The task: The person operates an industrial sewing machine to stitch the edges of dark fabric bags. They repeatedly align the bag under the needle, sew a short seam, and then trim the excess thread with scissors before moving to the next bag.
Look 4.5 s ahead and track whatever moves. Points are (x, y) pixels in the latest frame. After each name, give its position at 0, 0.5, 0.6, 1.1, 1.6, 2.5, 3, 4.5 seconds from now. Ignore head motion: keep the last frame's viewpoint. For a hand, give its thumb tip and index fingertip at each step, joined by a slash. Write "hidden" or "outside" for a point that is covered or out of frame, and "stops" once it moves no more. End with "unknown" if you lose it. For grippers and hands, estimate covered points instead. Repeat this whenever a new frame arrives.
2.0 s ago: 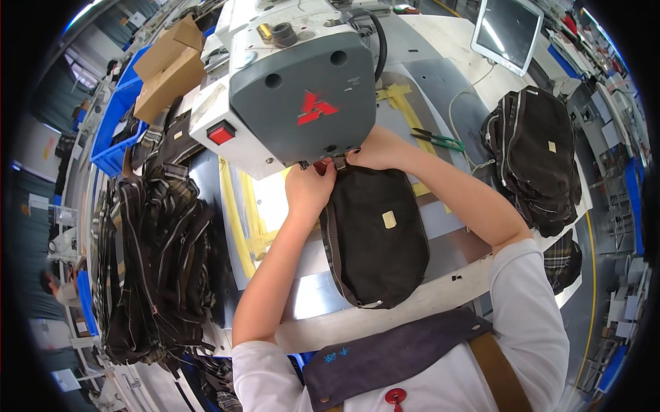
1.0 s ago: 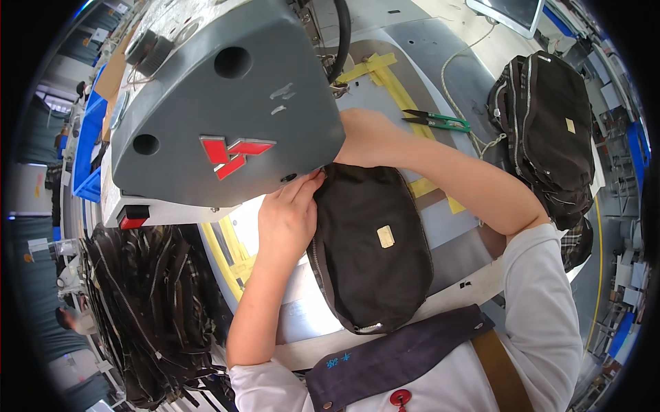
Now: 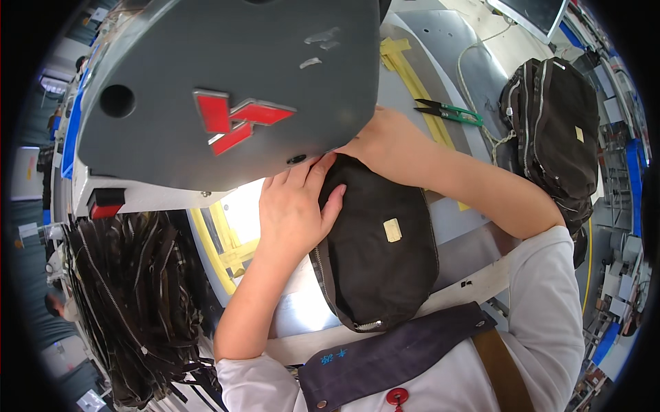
left hand: (334, 189)/(329, 157) (325, 199)/(323, 166) (321, 195)/(319, 164) (320, 196)/(319, 166) (327, 196)/(321, 167) (327, 195)/(321, 164) (325, 187)/(317, 158) (326, 194)/(319, 166)
right hand: (351, 151)/(347, 147) (354, 166)/(342, 152) (353, 167)/(340, 150) (352, 167)/(339, 151) (358, 163)/(343, 148) (356, 158)/(340, 145) (357, 150)/(340, 136) (359, 164)/(345, 147)

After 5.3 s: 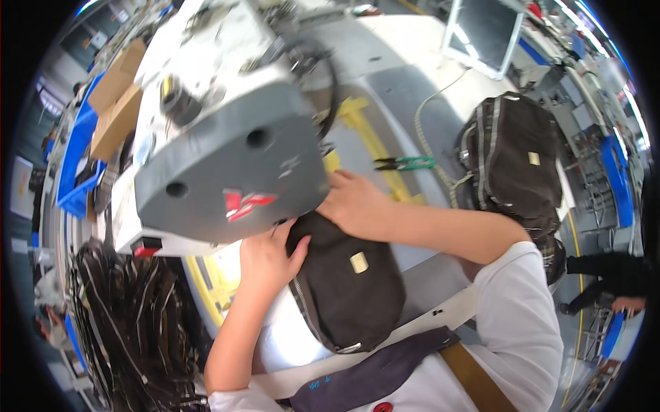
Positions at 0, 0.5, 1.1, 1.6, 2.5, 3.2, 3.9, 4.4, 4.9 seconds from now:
black zippered bag with gold label: (345, 278) (353, 288) (354, 312) (357, 313) (370, 317) (373, 320) (519, 159) stops
green-handled thread snips: (405, 163) (405, 163) (426, 155) (339, 235) (367, 234) (367, 234) (367, 234) (369, 219) (414, 175)
left hand: (302, 237)/(293, 213) (315, 239)/(305, 227) (328, 280)/(328, 270) (328, 282)/(333, 270) (330, 280)/(327, 280) (328, 280)/(328, 264) (343, 274)/(348, 256) (82, 333)/(71, 316) (62, 318)/(64, 321)
right hand: (327, 211)/(318, 200) (348, 235)/(334, 235) (431, 169)/(426, 154) (348, 239)/(351, 227) (358, 280)/(349, 282) (402, 296)/(396, 273) (542, 136)/(550, 117) (397, 201)/(387, 194) (440, 173)/(436, 166)

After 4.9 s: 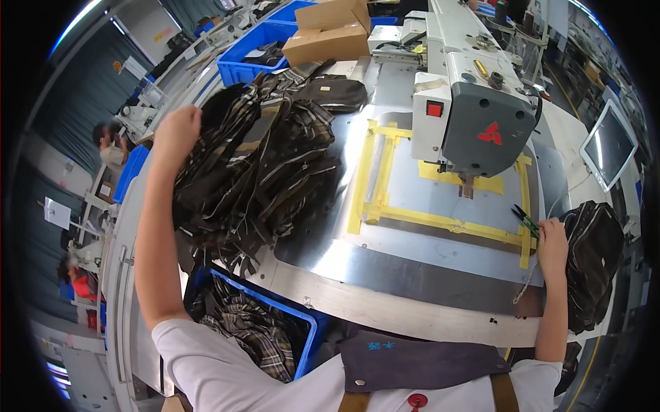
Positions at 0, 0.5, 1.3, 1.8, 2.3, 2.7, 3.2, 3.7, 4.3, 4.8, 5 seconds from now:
black zippered bag with gold label: (225, 115) (271, 100) (463, 276) (458, 271) (430, 267) stops
left hand: (197, 110)/(193, 115) (165, 64)/(185, 62) (458, 225)/(452, 216) (455, 217)/(446, 205) (443, 212)/(442, 209) (440, 219)/(446, 213) (439, 224)/(443, 217) (445, 224)/(450, 217) (448, 224)/(449, 218) (446, 223)/(444, 217) (445, 224)/(442, 216)
right hand: (542, 232)/(542, 225) (472, 247)/(474, 199) (459, 228)/(454, 229) (467, 210)/(462, 208) (460, 217)/(463, 212) (459, 218)/(454, 215) (457, 229)/(456, 224) (457, 226)/(459, 223) (457, 215)/(460, 216) (460, 217)/(460, 219) (461, 225)/(459, 220)

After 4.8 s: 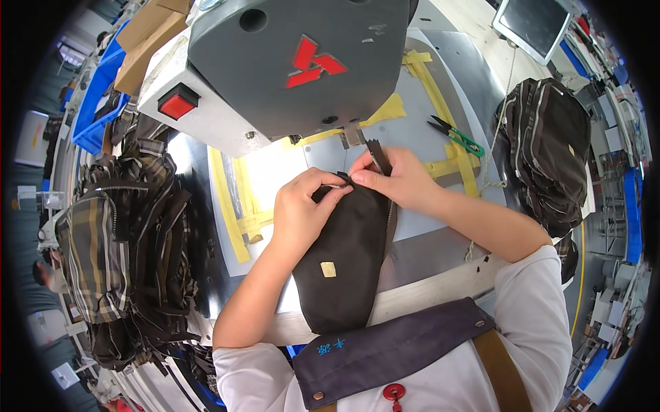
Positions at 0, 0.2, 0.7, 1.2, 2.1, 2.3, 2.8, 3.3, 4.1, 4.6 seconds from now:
left hand: (343, 191)/(336, 185) (342, 192)/(334, 185) (334, 189)/(334, 177) (347, 191)/(344, 184) (338, 184)/(332, 171) (342, 188)/(336, 178) (342, 190)/(336, 183) (338, 188)/(331, 183) (341, 189)/(333, 183) (333, 180)/(327, 177)
right hand: (356, 177)/(357, 178) (362, 187)/(355, 182) (367, 187)/(352, 180) (349, 173)/(356, 178) (357, 172)/(355, 167) (359, 181)/(357, 175) (350, 175)/(352, 177) (356, 180)/(354, 178) stops

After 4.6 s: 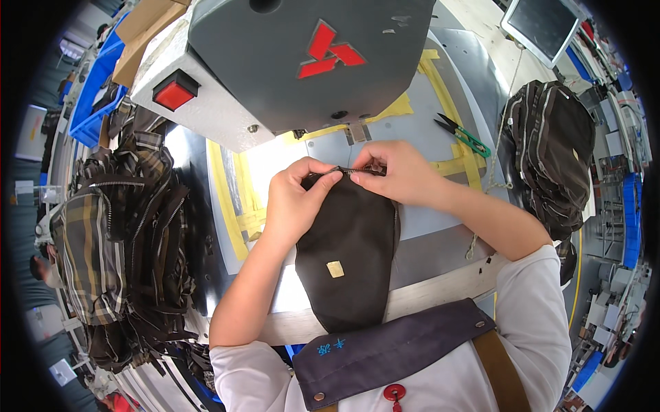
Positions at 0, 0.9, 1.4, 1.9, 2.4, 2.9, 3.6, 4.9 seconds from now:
black zippered bag with gold label: (348, 253) (349, 254) (362, 244) (359, 230) (362, 222) (359, 223) (360, 224) (353, 224)
left hand: (337, 177)/(330, 174) (341, 178)/(336, 172) (347, 163)/(341, 158) (346, 147)/(336, 143) (345, 134)/(336, 128) (343, 132)/(334, 123) (348, 165)/(344, 141) (344, 174)/(347, 144)
right hand: (356, 180)/(362, 175) (357, 180)/(363, 172) (373, 159)/(376, 153) (371, 140)/(372, 132) (375, 138)/(364, 134) (372, 146)/(358, 139) (369, 145)/(356, 136) (372, 137)/(365, 132)

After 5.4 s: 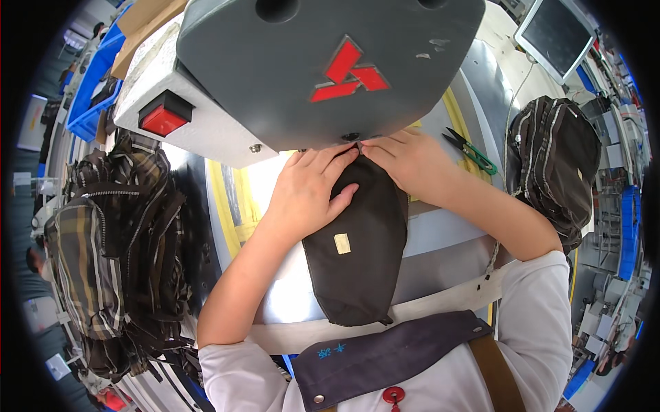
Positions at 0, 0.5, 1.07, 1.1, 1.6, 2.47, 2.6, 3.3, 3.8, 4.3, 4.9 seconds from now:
black zippered bag with gold label: (356, 238) (355, 239) (354, 235) (353, 232) (353, 230) (358, 237) (357, 234) (353, 227) (356, 230) (333, 241) (337, 291)
left hand: (348, 187)/(352, 152) (346, 188)/(348, 153) (344, 183)/(345, 150) (343, 181)/(344, 148) (342, 176)/(343, 144) (348, 186)/(348, 156) (348, 184)/(347, 155) (343, 170)/(341, 146) (345, 173)/(343, 147) (334, 163)/(318, 154) (351, 233)/(349, 218)
right hand: (383, 163)/(370, 147) (384, 166)/(370, 150) (383, 162)/(371, 147) (382, 160)/(371, 146) (381, 155)/(374, 144) (386, 167)/(373, 150) (386, 166)/(373, 149) (384, 157)/(374, 142) (383, 157)/(375, 144) (365, 171)/(361, 162) (461, 161)/(458, 143)

